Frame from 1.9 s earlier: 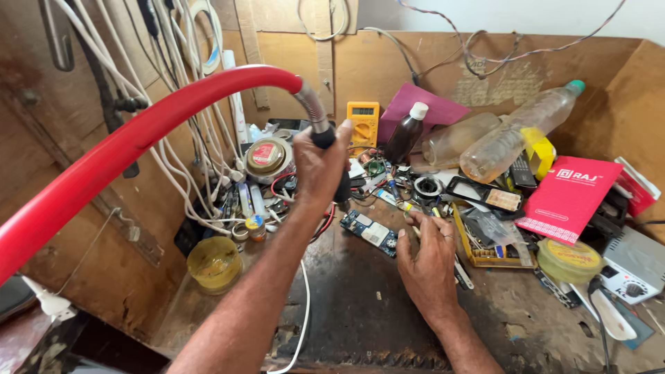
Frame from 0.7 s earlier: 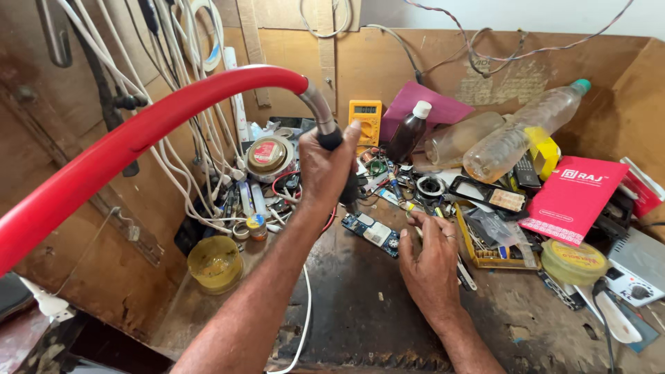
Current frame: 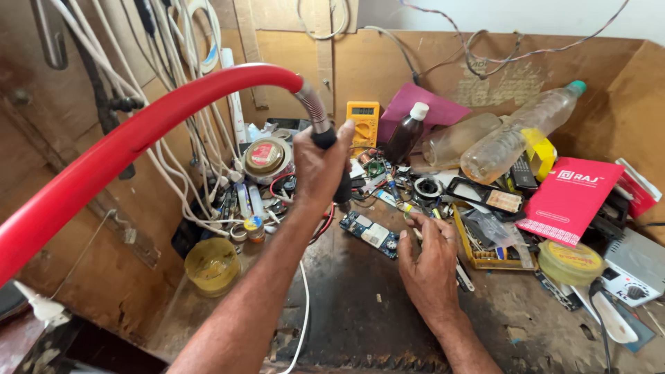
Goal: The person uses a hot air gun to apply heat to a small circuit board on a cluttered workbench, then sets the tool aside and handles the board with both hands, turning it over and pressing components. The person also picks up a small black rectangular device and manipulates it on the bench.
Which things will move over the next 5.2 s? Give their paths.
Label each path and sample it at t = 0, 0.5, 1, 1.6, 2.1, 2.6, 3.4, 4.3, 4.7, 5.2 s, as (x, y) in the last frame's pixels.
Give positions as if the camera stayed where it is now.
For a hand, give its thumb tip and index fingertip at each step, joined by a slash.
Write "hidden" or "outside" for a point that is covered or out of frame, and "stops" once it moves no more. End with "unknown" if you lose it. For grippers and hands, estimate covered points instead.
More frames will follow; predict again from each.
black hot air gun with red hose: (336, 169) (342, 172) (337, 171) (339, 169) (336, 172) (336, 171) (351, 185) (383, 236) (311, 302) outside
left hand: (353, 124)/(347, 150) (354, 129)/(351, 154) (354, 125)/(347, 151) (355, 122)/(349, 151) (352, 127)/(346, 156) (352, 125)/(346, 152) (356, 138)/(353, 165) (392, 313)/(373, 261) outside/(260, 343) outside
right hand: (404, 236)/(413, 218) (405, 234)/(413, 218) (404, 235)/(413, 217) (404, 234)/(413, 217) (405, 234)/(414, 218) (405, 234)/(413, 219) (412, 234)/(417, 219) (387, 227)/(379, 237) (295, 325)/(295, 309) outside/(45, 354)

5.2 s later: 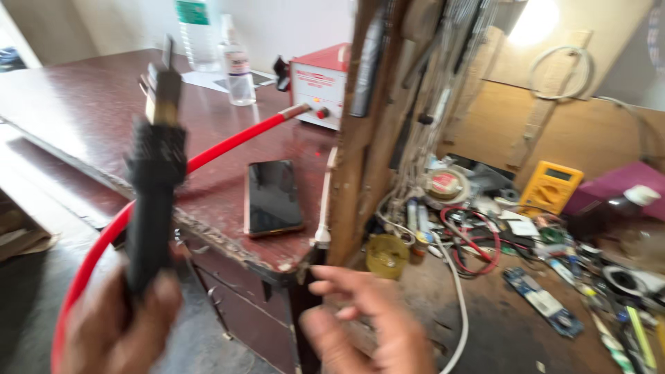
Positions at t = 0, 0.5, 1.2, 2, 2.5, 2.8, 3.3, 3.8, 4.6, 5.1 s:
black hot air gun with red hose: (154, 203) (200, 41) (242, 64) (263, 65) hidden hidden hidden hidden hidden hidden
left hand: (170, 287)/(169, 265) (204, 72)/(186, 69) (245, 75)/(245, 55) (258, 81)/(250, 55) (279, 84)/(277, 64) (316, 111)/(315, 91) (343, 170)/(342, 149) (510, 254)/(519, 238) (525, 295)/(533, 255) (510, 281)/(526, 252)
right hand: (319, 312)/(329, 268) (541, 286)/(548, 280) (517, 292)/(525, 284) unknown

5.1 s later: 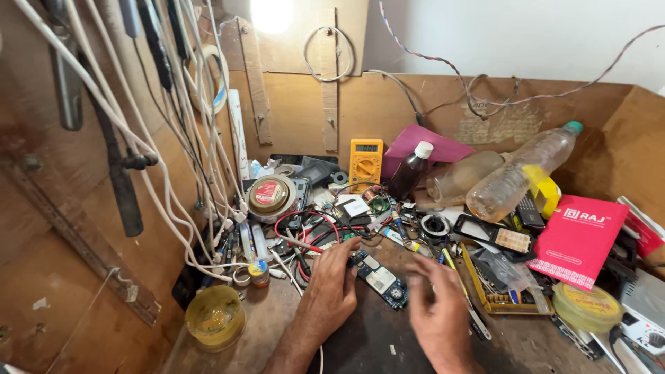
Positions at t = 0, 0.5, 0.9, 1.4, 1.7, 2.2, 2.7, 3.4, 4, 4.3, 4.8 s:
blue phone circuit board with screen: (379, 278) (382, 283) (382, 282) (376, 288) (389, 274) (389, 270) (391, 271) (389, 277) stops
black phone front cover with keypad: (494, 235) (494, 235) (494, 235) (494, 235) (494, 235) (494, 235) (494, 235) (494, 235) (492, 234) (491, 237) (493, 263)
left hand: (353, 271)/(355, 238) (367, 293)/(380, 252) (381, 301)/(382, 265) (384, 281)/(379, 272) (386, 268)/(376, 263) (381, 268)/(375, 267) (377, 266)/(372, 265) (374, 267)/(369, 269) (375, 266)/(370, 267) (375, 267)/(369, 266) (370, 269)/(368, 267)
right hand: (411, 284)/(417, 256) (440, 285)/(433, 265) (446, 284)/(444, 265) (440, 282)/(437, 267) (408, 281)/(417, 261) (383, 289)/(402, 258) (384, 286)/(402, 274) (397, 279)/(410, 265) (498, 247)/(511, 223) (501, 256)/(512, 229) (481, 280)/(513, 256)

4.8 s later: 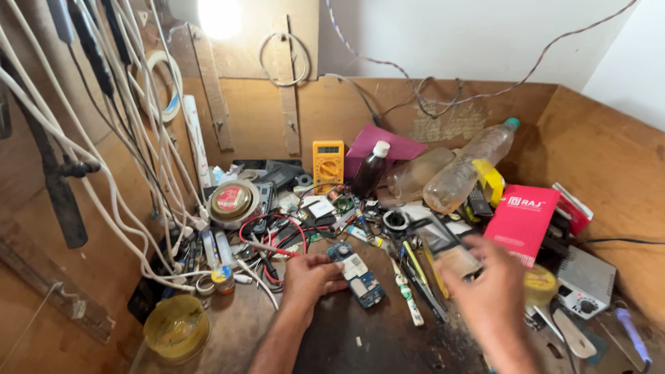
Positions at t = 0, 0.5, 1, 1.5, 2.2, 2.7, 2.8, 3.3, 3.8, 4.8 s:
blue phone circuit board with screen: (354, 273) (326, 266) (337, 268) (339, 271) (341, 259) (341, 259) (341, 259) (341, 259) (341, 259) (337, 263)
black phone front cover with keypad: (447, 248) (356, 269) (362, 265) (365, 254) stops
black phone housing frame: hidden (462, 230) (462, 230) (460, 224) hidden hidden hidden (491, 227) (500, 207) (298, 257)
left hand: (336, 265)/(335, 264) (308, 257)/(306, 255) (320, 258)/(316, 256) (324, 261)/(319, 259) (385, 217)/(374, 214) (454, 205)/(430, 182) (455, 202)/(429, 182) (456, 209)/(428, 185) (439, 205)/(421, 188) (286, 244)/(285, 228)
right hand: (438, 266)/(465, 241) (353, 294)/(371, 259) (369, 289)/(376, 254) (457, 227)/(466, 215) (452, 235)/(472, 224) (446, 233)/(470, 223) (448, 234)/(472, 223) (488, 247)/(520, 236) (507, 230)/(532, 214) (332, 277)/(351, 245)

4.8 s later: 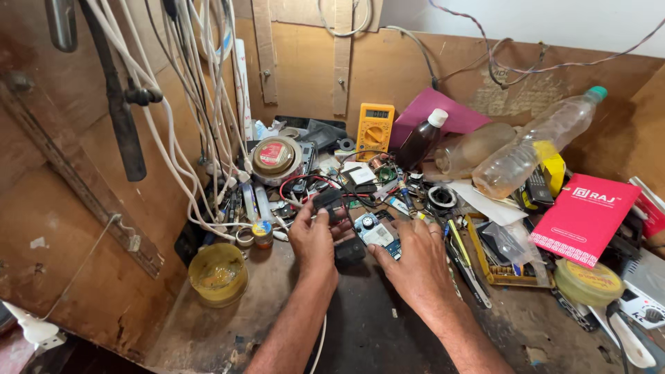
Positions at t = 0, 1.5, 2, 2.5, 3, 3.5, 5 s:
blue phone circuit board with screen: (378, 237) (392, 252) (393, 253) (396, 253) (393, 252) (395, 247) (416, 235)
black phone housing frame: (339, 225) (354, 233) (355, 234) (354, 235) (355, 234) (356, 228) (376, 242)
left hand: (325, 210)/(325, 195) (380, 234)/(365, 226) (382, 238)/(371, 235) (379, 237)/(370, 233) (379, 238)/(371, 232) (380, 231)/(370, 219) (355, 207)/(372, 212)
right hand: (373, 251)/(395, 221) (396, 237)/(405, 226) (391, 231)/(393, 218) (404, 230)/(407, 220) (400, 239)/(396, 237) (413, 233)/(390, 232) (428, 226)/(419, 226)

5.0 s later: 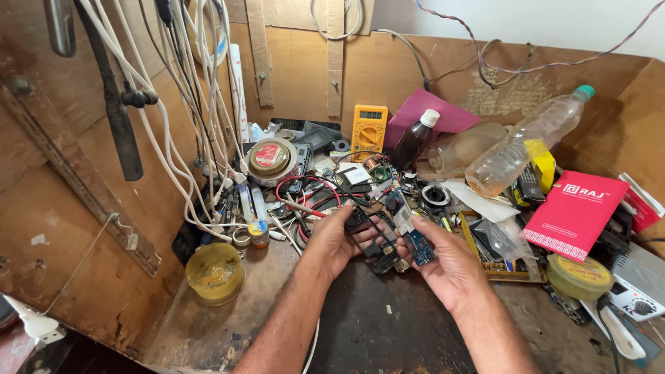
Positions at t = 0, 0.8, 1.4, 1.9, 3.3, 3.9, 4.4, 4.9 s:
blue phone circuit board with screen: (408, 229) (371, 229) (368, 230) (367, 232) (378, 243) (374, 243) (362, 238) (361, 245)
black phone front cover with keypad: hidden hidden hidden hidden hidden hidden (394, 243) (396, 221)
black phone housing frame: (369, 237) (370, 244) (353, 234) (351, 235) (377, 235) (374, 236) hidden hidden
left hand: (348, 204)/(366, 208) (339, 207)/(359, 212) (335, 206)/(351, 212) (337, 205)/(353, 210) (376, 224)/(378, 213) (379, 229)/(372, 209) (370, 247)/(357, 220) (365, 258)/(349, 221)
right hand: (420, 220)/(412, 221) (371, 232)/(372, 217) (361, 241)/(367, 217) (360, 245)/(364, 219) (383, 215)/(382, 218) (383, 213)/(386, 220) (394, 228)/(409, 217) (392, 232)/(405, 213)

